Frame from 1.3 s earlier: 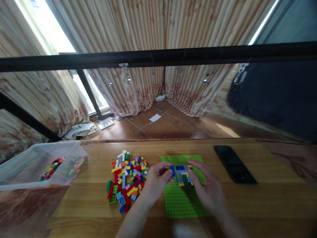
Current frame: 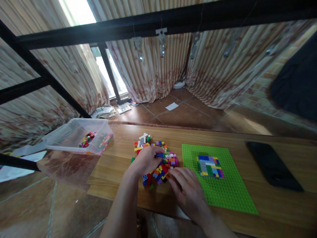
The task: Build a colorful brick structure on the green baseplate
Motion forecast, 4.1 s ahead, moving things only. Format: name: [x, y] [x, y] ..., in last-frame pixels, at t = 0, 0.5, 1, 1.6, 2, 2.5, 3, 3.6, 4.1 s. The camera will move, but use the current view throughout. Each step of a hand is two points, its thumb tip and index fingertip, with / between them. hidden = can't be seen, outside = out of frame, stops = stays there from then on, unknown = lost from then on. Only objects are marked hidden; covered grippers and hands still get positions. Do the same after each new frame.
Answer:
red square brick: hidden [166, 168] [192, 156] [203, 156] stops
left hand: [160, 159]/[167, 155] [155, 163]/[162, 161] [163, 154]/[167, 154] [196, 167]/[199, 155] [196, 167]/[203, 156] [195, 168]/[202, 157] [197, 171]/[204, 162] [195, 167]/[198, 152] [195, 175]/[205, 154]
right hand: [172, 179]/[168, 173] [169, 173]/[164, 168] [197, 161]/[192, 155] [207, 160]/[203, 156] [204, 161]/[202, 155] [205, 160]/[201, 155] [204, 160]/[200, 155] [221, 155]/[214, 149] [227, 155]/[219, 152]

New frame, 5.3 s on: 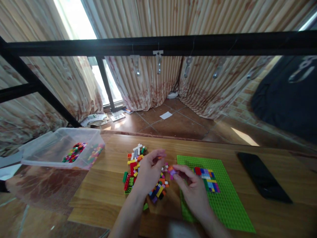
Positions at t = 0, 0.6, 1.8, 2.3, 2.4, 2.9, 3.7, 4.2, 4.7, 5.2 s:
small light purple brick: [173, 173] [190, 170] [202, 177] [202, 180] [202, 180] [225, 167] [203, 169] stops
small orange brick: [170, 169] [186, 167] [197, 175] [192, 172] [191, 171] [187, 168] [191, 173] stops
left hand: [165, 160]/[167, 153] [189, 173]/[190, 165] [203, 180]/[200, 175] [204, 180]/[202, 181] [205, 180]/[202, 181] [190, 168]/[188, 165] [195, 173]/[192, 169] [195, 173]/[192, 170] [195, 172]/[192, 170] [192, 174]/[191, 170]
right hand: [175, 175]/[172, 168] [191, 174]/[190, 170] [202, 181]/[199, 181] [199, 185]/[195, 179] [201, 184]/[197, 179] [223, 170]/[221, 162] [208, 173]/[200, 163] [210, 170]/[204, 161] [203, 166]/[199, 161] [202, 166]/[198, 160]

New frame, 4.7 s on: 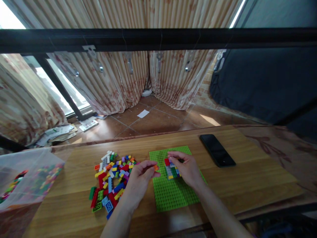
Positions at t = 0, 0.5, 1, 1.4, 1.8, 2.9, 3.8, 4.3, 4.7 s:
small orange brick: [156, 168] [156, 169] [160, 165] [170, 161] [178, 156] [176, 158] stops
left hand: [159, 167]/[159, 165] [158, 169]/[158, 165] [162, 167]/[161, 161] [164, 167]/[164, 161] [163, 168]/[168, 160] [172, 170]/[175, 158] [173, 170]/[174, 158] [141, 152]/[140, 146] [122, 151]/[124, 145]
right hand: [170, 157]/[167, 154] [169, 158]/[167, 153] [175, 155]/[171, 151] [173, 162]/[169, 160] [181, 157]/[176, 154] [178, 159]/[175, 146] [185, 152]/[183, 144] [190, 149]/[187, 145] [156, 184]/[150, 182]

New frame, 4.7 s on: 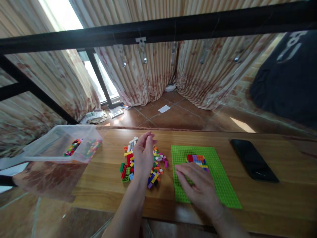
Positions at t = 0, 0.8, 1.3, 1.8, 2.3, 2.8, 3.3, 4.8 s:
left hand: [152, 136]/[153, 133] [149, 138]/[149, 134] [146, 138]/[146, 134] [154, 140]/[152, 137] [182, 159]/[182, 154] [183, 163]/[184, 158] [186, 166]/[188, 157] [187, 167]/[189, 157]
right hand: [180, 173]/[174, 169] [163, 178]/[155, 175] [150, 189]/[147, 189] [173, 168]/[169, 167] [209, 155]/[205, 152] [208, 157]/[201, 154] [203, 156]/[198, 154] [204, 155]/[201, 152]

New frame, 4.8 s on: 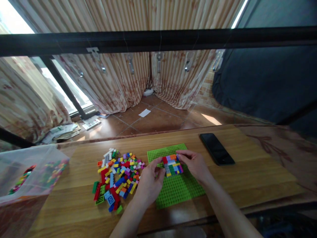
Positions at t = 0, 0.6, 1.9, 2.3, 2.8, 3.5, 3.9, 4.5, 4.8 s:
left hand: [164, 170]/[165, 160] [164, 170]/[165, 160] [165, 170]/[166, 159] [163, 168]/[164, 158] [133, 153]/[132, 146] [126, 154]/[126, 147] stops
right hand: [177, 155]/[175, 152] [176, 153]/[174, 153] [177, 153]/[175, 155] [182, 151]/[178, 154] [179, 159]/[174, 157] [140, 197]/[135, 193] [137, 195]/[131, 193] stops

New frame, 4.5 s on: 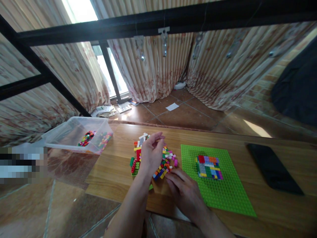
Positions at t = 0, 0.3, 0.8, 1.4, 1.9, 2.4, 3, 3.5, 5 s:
long blue brick: [152, 163] [152, 163] [152, 163] [152, 163] [153, 165] [153, 163] [191, 155] [219, 161] [208, 161]
left hand: [164, 140]/[163, 134] [165, 140]/[164, 134] [163, 139]/[162, 134] [117, 131]/[119, 131] [124, 134]/[124, 131] [130, 134]/[131, 130] [179, 145]/[177, 144] [196, 160]/[198, 157] [201, 161]/[201, 155]
right hand: [170, 180]/[163, 176] [170, 180]/[164, 178] [172, 179]/[165, 178] [171, 178]/[165, 174] [155, 168]/[153, 161] [154, 165]/[152, 165] [196, 159]/[191, 154] [224, 165]/[218, 159] [213, 163]/[210, 159]

